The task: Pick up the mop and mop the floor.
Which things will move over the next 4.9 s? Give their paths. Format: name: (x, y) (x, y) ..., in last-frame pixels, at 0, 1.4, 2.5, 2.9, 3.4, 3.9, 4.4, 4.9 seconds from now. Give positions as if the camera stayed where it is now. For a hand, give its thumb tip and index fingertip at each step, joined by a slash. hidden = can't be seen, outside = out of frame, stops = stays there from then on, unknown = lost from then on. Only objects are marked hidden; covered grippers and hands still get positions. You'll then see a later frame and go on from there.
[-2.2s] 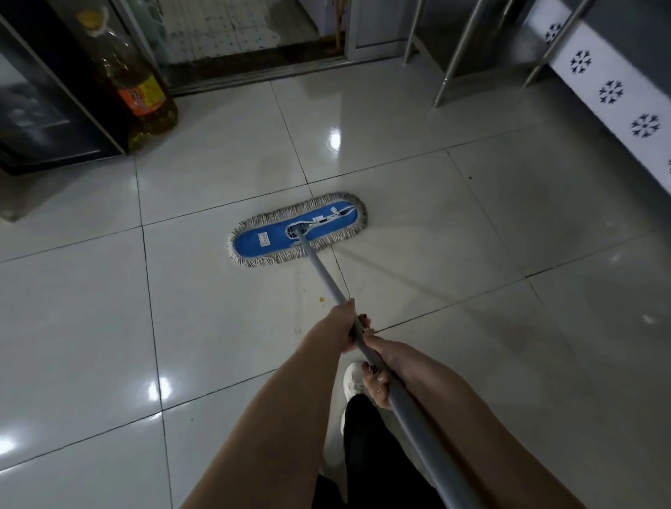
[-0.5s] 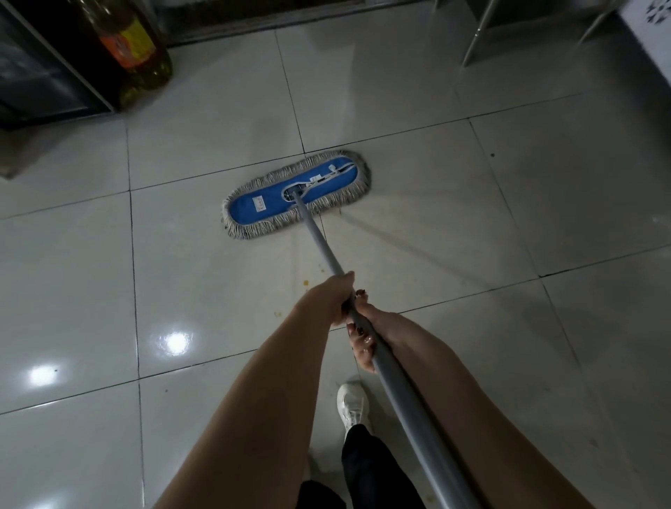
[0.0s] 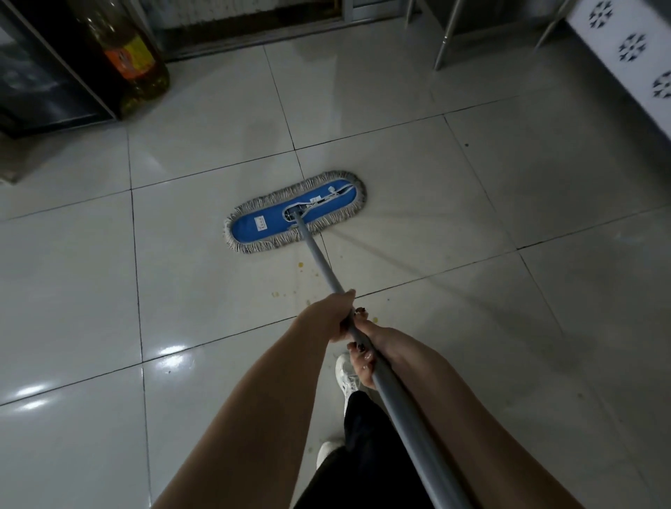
blue flat mop with grey pole: (328, 274) outside outside outside outside outside outside outside
left hand: (358, 290)/(359, 309) outside (422, 506)/outside outside outside outside (670, 508)/outside outside
right hand: (349, 312)/(351, 347) outside outside outside outside outside outside outside

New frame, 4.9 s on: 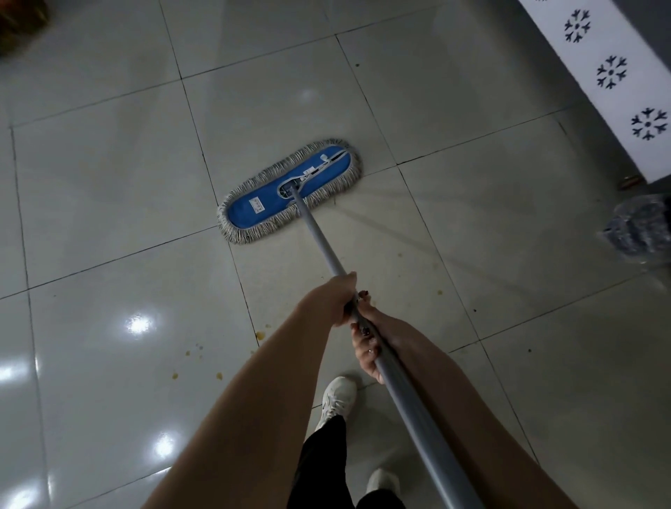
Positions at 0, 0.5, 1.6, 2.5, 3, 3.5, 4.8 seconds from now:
blue flat mop with grey pole: (331, 258) (441, 356) outside outside outside (503, 506) outside
left hand: (358, 273)/(360, 292) (458, 360)/(466, 384) outside outside outside (512, 492)/(526, 508) outside
right hand: (354, 299)/(353, 325) (480, 427)/(508, 463) outside outside outside outside outside

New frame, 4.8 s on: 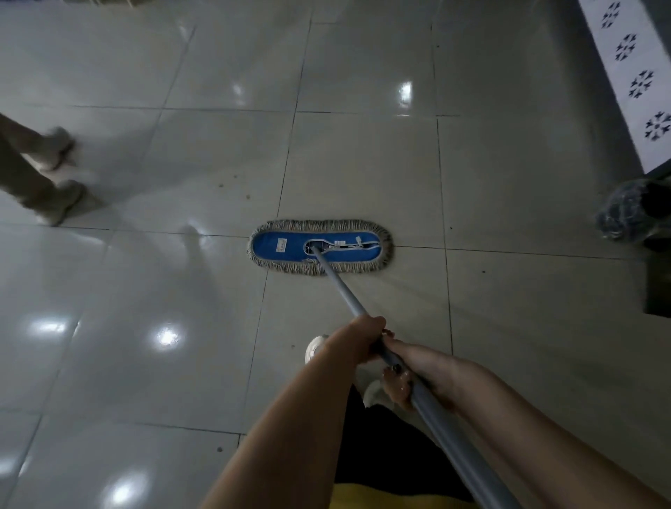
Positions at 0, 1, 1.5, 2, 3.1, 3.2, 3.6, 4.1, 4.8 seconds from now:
blue flat mop with grey pole: (350, 299) (226, 208) (195, 207) (170, 293) (157, 130) (158, 116) (157, 105) (205, 151) (307, 209)
left hand: (382, 327)/(385, 329) (253, 234)/(258, 242) (224, 239)/(220, 241) (209, 321)/(201, 325) (184, 157)/(184, 161) (182, 143)/(183, 146) (182, 132)/(182, 138) (232, 185)/(227, 184) (333, 245)/(329, 245)
right hand: (377, 331)/(395, 371) (226, 227)/(213, 248) (187, 233)/(175, 256) (162, 331)/(152, 363) (152, 142)/(132, 159) (150, 126)/(131, 143) (146, 113)/(133, 124) (202, 167)/(191, 183) (319, 248)/(313, 256)

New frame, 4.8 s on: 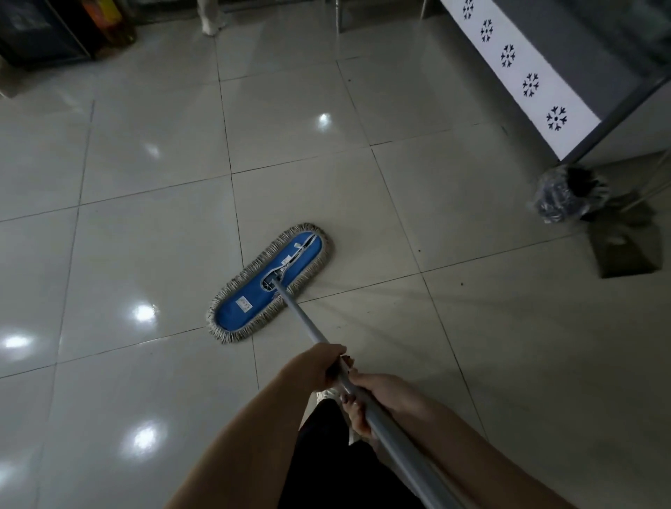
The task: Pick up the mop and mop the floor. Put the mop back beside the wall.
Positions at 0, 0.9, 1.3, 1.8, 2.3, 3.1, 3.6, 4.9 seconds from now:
blue flat mop with grey pole: (311, 329) (364, 237) (345, 205) (353, 168) (364, 175) (654, 215) outside outside
left hand: (347, 351)/(346, 357) (353, 235)/(357, 246) (325, 207)/(326, 211) (350, 192)/(348, 192) (372, 185)/(364, 202) (658, 228)/(588, 234) outside outside
right hand: (344, 376)/(344, 392) (390, 221)/(367, 218) (348, 178)/(350, 181) (365, 89)/(354, 104) (381, 114)/(393, 138) outside outside outside

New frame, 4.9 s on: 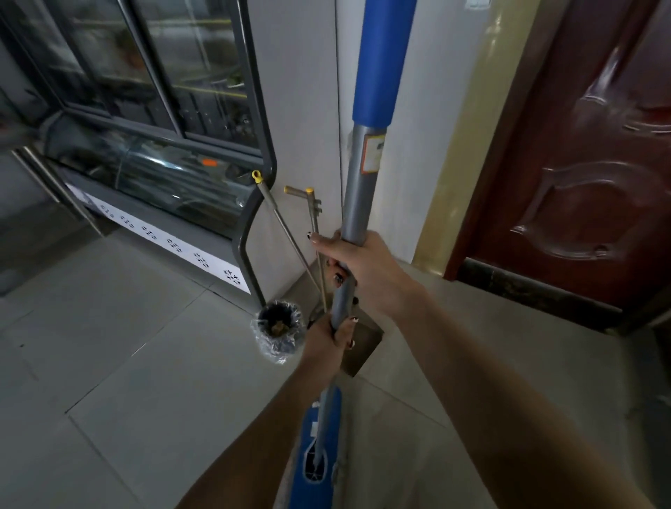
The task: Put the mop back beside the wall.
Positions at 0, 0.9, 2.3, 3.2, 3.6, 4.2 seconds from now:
blue flat mop with grey pole: (342, 299) (487, 181) (405, 145) (388, 146) (400, 147) (406, 151)
left hand: (348, 321)/(345, 332) (522, 154)/(511, 174) (433, 106)/(428, 114) (409, 109)/(403, 115) (416, 114)/(410, 118) (419, 110)/(411, 112)
right hand: (305, 238)/(336, 259) (497, 69)/(517, 84) (420, 61)/(435, 62) (399, 69)/(402, 73) (409, 73)/(410, 79) (414, 85)/(417, 89)

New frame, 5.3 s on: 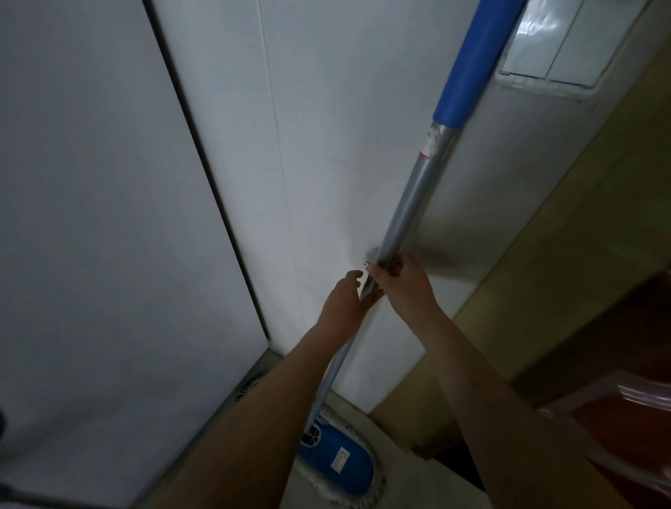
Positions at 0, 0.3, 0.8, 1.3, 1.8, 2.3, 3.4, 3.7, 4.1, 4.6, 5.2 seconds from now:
blue flat mop with grey pole: (372, 279) (370, 292) (310, 406) stops
broom with yellow-tipped handle: (31, 500) (31, 500) (31, 500) (31, 500) (31, 500) (31, 500) (31, 500) outside (59, 502) (80, 502) outside
left hand: (380, 288)/(361, 271) (349, 299)/(330, 281) (256, 337)/(233, 316) outside outside outside outside outside outside outside outside
right hand: (366, 262)/(380, 259) (364, 275)/(387, 264) (279, 328)/(304, 294) outside/(158, 434) outside outside outside outside outside outside outside

